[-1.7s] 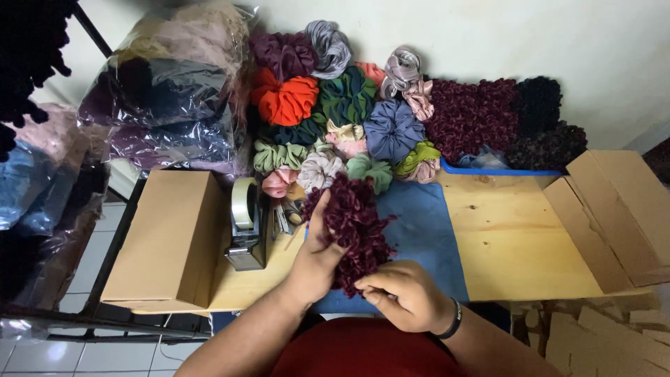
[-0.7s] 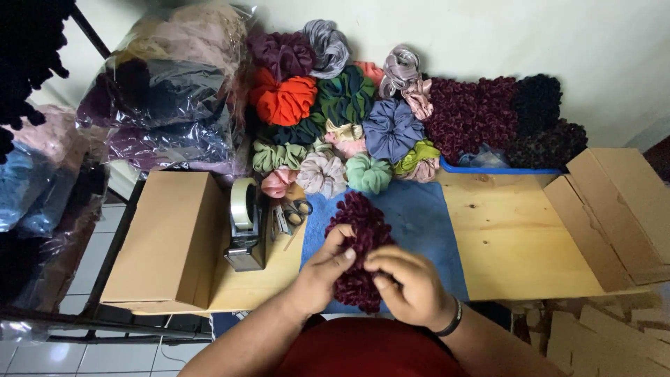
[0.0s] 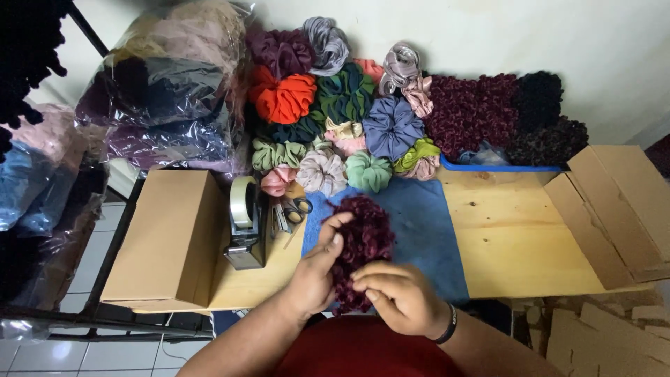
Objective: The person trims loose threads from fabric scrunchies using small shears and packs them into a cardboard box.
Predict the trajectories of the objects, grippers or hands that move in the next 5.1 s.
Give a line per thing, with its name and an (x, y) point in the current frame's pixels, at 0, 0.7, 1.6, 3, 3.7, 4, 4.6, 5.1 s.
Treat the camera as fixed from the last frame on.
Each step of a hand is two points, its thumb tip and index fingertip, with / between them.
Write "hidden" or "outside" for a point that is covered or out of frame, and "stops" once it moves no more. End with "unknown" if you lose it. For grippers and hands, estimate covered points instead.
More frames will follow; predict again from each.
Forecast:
left hand: (340, 235)/(354, 217) (341, 229)/(363, 224) (356, 258)/(373, 237) (365, 258)/(360, 232) (361, 261)/(358, 205) (363, 249)/(359, 225) (356, 247)/(364, 233) (352, 239)/(361, 214)
right hand: (367, 289)/(354, 287) (366, 295)/(357, 289) (380, 269)/(368, 266) (379, 266)/(366, 254) (374, 275)/(368, 267) (383, 274)/(367, 259) (380, 259)/(367, 240) (374, 261)/(362, 243)

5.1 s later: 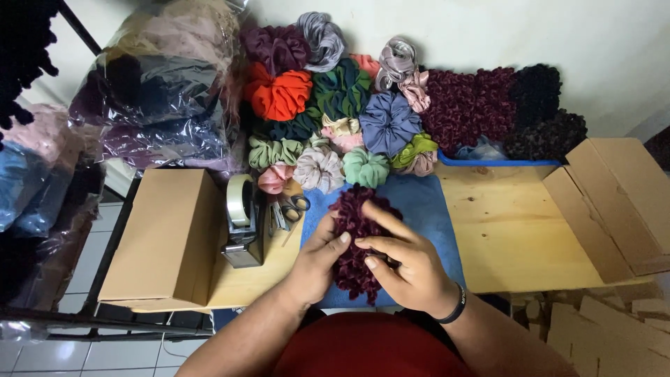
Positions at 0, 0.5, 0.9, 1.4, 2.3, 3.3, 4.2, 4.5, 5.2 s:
fluffy maroon scrunchie: (360, 243) (359, 237) (359, 234) (365, 237) (367, 237) (356, 222) (335, 223) (312, 207) (288, 171)
small black thread shears: (385, 260) (393, 254) (392, 267) hidden hidden (396, 255) (475, 194) (485, 184) (485, 184)
left hand: (347, 234)/(357, 209) (362, 253)/(365, 216) (351, 238)/(335, 190) (353, 235)/(358, 197) (358, 248)/(360, 202) (338, 215)/(344, 236) (326, 255)/(324, 227) (323, 231)/(316, 210) (309, 222)/(311, 206)
right hand: (369, 256)/(357, 238) (375, 247)/(364, 233) (371, 260)/(359, 247) (370, 265)/(356, 259) (379, 267)/(366, 264) (378, 240)/(365, 245) (470, 197)/(466, 178) (373, 280)/(358, 247) (613, 266)/(610, 260)

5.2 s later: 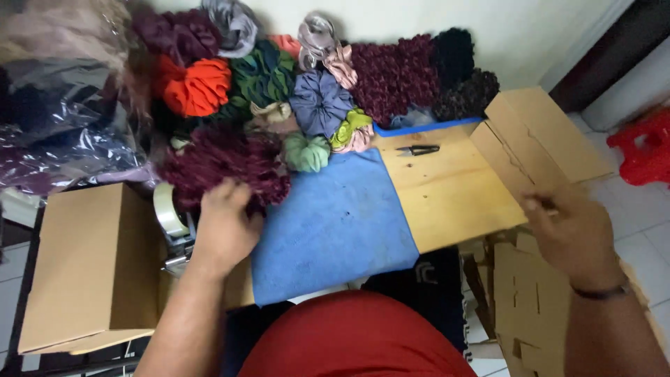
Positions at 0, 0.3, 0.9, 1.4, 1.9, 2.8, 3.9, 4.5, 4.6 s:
fluffy maroon scrunchie: (224, 168) (238, 180) (229, 184) (229, 184) (229, 184) (229, 184) (229, 184) (261, 185) (267, 185)
foldable brown cardboard box: (544, 309) (544, 309) outside outside outside (364, 230) (367, 249) stops
left hand: (253, 216)/(251, 199) (262, 219)/(264, 199) (252, 233)/(252, 229) (244, 259)/(237, 260) (465, 357)/(451, 237) (226, 198)/(237, 173) (283, 260)/(285, 234) (241, 194)/(235, 151) (239, 180)/(242, 156)
right hand: (531, 202)/(528, 197) (517, 301)/(527, 286) (518, 322)/(522, 334) outside (624, 279)/outside (485, 170)/(481, 144) (458, 207)/(445, 173) (433, 215)/(422, 195) (431, 213)/(422, 194)

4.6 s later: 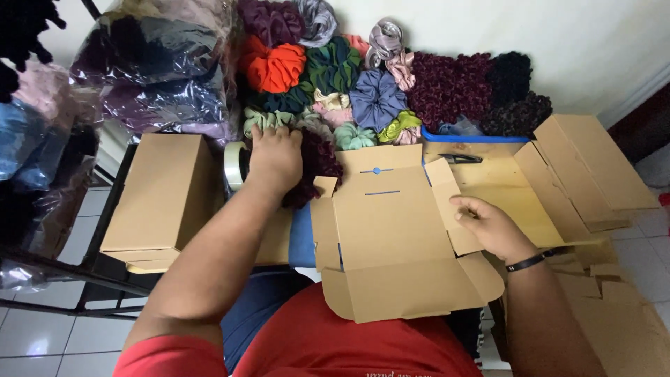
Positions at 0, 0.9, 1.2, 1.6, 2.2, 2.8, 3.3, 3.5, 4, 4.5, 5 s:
fluffy maroon scrunchie: (312, 164) (384, 222) (379, 222) (383, 210) (377, 219) stops
foldable brown cardboard box: (396, 236) (387, 237) (387, 237) (387, 237) (386, 236) (369, 240) stops
left hand: (291, 154)/(296, 134) (364, 224)/(371, 206) (360, 246)/(354, 219) (359, 223)/(346, 196) (314, 204)/(300, 186) (320, 190)/(319, 179) (305, 280)/(296, 217) (297, 285)/(290, 224) (308, 200)/(298, 184) (321, 185)/(323, 183) (318, 190)/(317, 167)
right hand: (459, 216)/(453, 197) (394, 252)/(377, 217) (400, 243)/(395, 222) (396, 217)/(387, 189) (435, 192)/(447, 172) (411, 194)/(413, 181) (411, 199)/(420, 180) (412, 200)/(422, 180) (410, 197)/(421, 180) (410, 195)/(416, 177) (415, 181)/(413, 172)

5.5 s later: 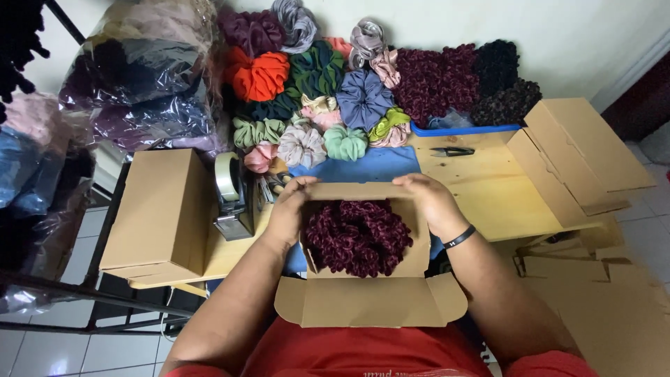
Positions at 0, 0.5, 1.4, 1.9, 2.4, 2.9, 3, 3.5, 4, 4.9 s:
fluffy maroon scrunchie: (356, 237) (345, 240) (361, 272) (340, 260) (338, 201) (355, 200) (355, 201) (351, 200) (351, 200) (339, 175)
foldable brown cardboard box: (366, 251) (367, 253) (367, 252) (368, 249) (357, 232) (358, 230) (360, 231) (358, 228) (357, 233) (372, 168)
left hand: (307, 191)/(316, 178) (337, 200)/(335, 179) (347, 203)/(345, 196) (338, 196)/(334, 198) (320, 170)/(327, 164) (327, 225)/(329, 191) (329, 226)/(326, 182) (329, 194)/(320, 150) (309, 183)/(311, 159) (315, 206)/(308, 188)
right hand: (402, 181)/(397, 171) (374, 261)/(366, 251) (374, 201)/(369, 188) (369, 286)/(352, 268) (356, 199)/(349, 191) (378, 206)/(372, 173) (382, 207)/(378, 173) (388, 202)/(400, 166) (433, 233)/(434, 200) (445, 268)/(423, 221)

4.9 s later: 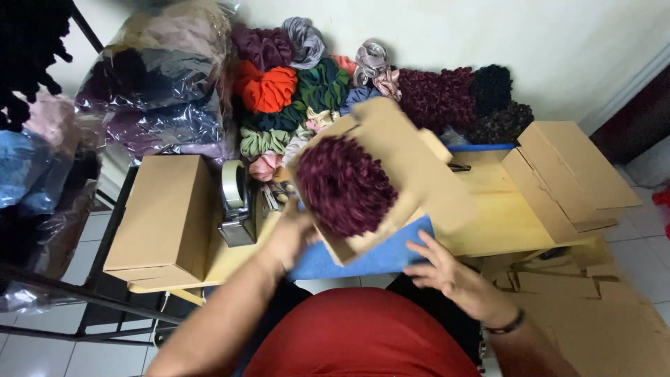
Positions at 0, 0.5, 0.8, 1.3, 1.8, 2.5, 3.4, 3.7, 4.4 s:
fluffy maroon scrunchie: (344, 185) (376, 234) (373, 240) (366, 231) (373, 208) (361, 215) (367, 226) (368, 220) (369, 212)
foldable brown cardboard box: (377, 180) (380, 214) (367, 199) (359, 195) (356, 190) (355, 189) (356, 189) (356, 185) (358, 183)
left hand: (320, 215)/(314, 198) (307, 273)/(310, 256) (323, 241)/(320, 206) (327, 210)/(322, 193) (359, 230)/(368, 194) (360, 254)/(349, 205) (359, 249)/(355, 221) (378, 232)/(361, 211) (362, 224)/(351, 183)
right hand: (447, 279)/(424, 234) (427, 225)/(421, 202) (424, 221)/(420, 193) (421, 228)/(430, 198) (401, 212)/(387, 180) (363, 233)/(368, 200) (376, 247)/(364, 218) (369, 225)/(359, 208) (381, 217)/(369, 175)

